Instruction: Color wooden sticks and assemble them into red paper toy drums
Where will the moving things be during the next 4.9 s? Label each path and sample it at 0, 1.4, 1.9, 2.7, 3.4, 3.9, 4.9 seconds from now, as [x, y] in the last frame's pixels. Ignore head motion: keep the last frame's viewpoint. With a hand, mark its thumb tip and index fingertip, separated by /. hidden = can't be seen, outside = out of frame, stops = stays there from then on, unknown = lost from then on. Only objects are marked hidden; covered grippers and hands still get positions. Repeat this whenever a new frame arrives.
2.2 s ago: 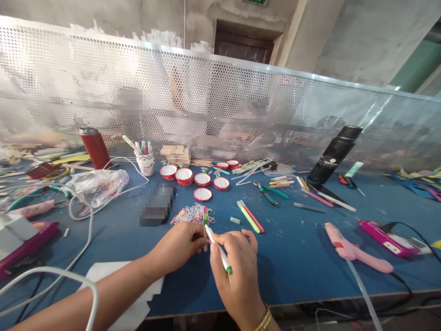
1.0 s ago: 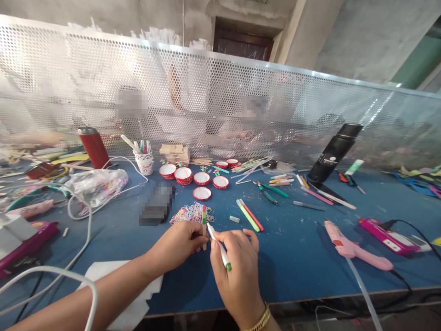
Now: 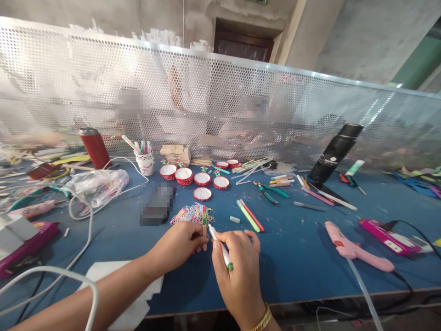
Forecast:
right hand: [219, 243]/[214, 243] [216, 246]/[210, 243] [216, 246]/[211, 244] [216, 246]/[212, 243] [216, 245]/[212, 243] [217, 245]/[213, 244] [217, 251]/[213, 245]

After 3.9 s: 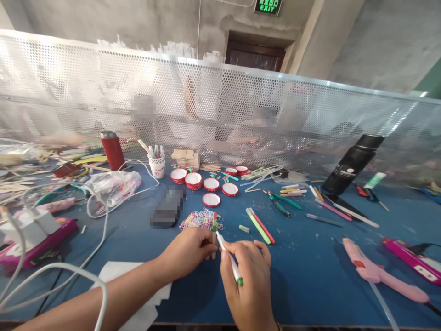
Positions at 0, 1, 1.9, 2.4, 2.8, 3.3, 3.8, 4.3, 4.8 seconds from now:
white marker with green end: [229, 258] [232, 264] hidden hidden hidden [238, 256] [237, 248] [236, 257] [233, 253]

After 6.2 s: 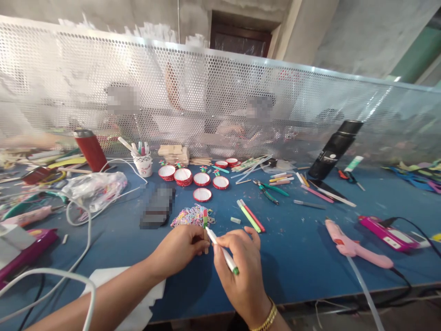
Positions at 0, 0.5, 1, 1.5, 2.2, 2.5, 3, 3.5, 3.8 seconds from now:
white marker with green end: [222, 250] [223, 250] [224, 249] [224, 250] [228, 246] [237, 243] [250, 222] [247, 224] [246, 220]
left hand: [206, 245]/[206, 251] [207, 244]/[207, 252] [206, 244]/[206, 253] [208, 243]/[207, 252] [210, 242]/[206, 252] [212, 241]/[206, 251] stops
right hand: [221, 246]/[217, 246] [221, 244]/[218, 245] [222, 245]/[218, 246] [222, 245]/[218, 246] [225, 242]/[219, 241] [238, 245]/[228, 231] [254, 221]/[250, 223] [245, 224]/[238, 224] [241, 227]/[234, 219]

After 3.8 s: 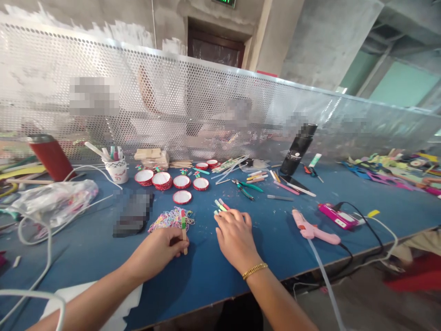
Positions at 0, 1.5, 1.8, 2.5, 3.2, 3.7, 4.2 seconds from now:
yellow marker: [277, 177] hidden [276, 176] [259, 180] [223, 225] [222, 222] [214, 229]
translucent marker cap: hidden hidden hidden [260, 166] [214, 219] [211, 219] [205, 217]

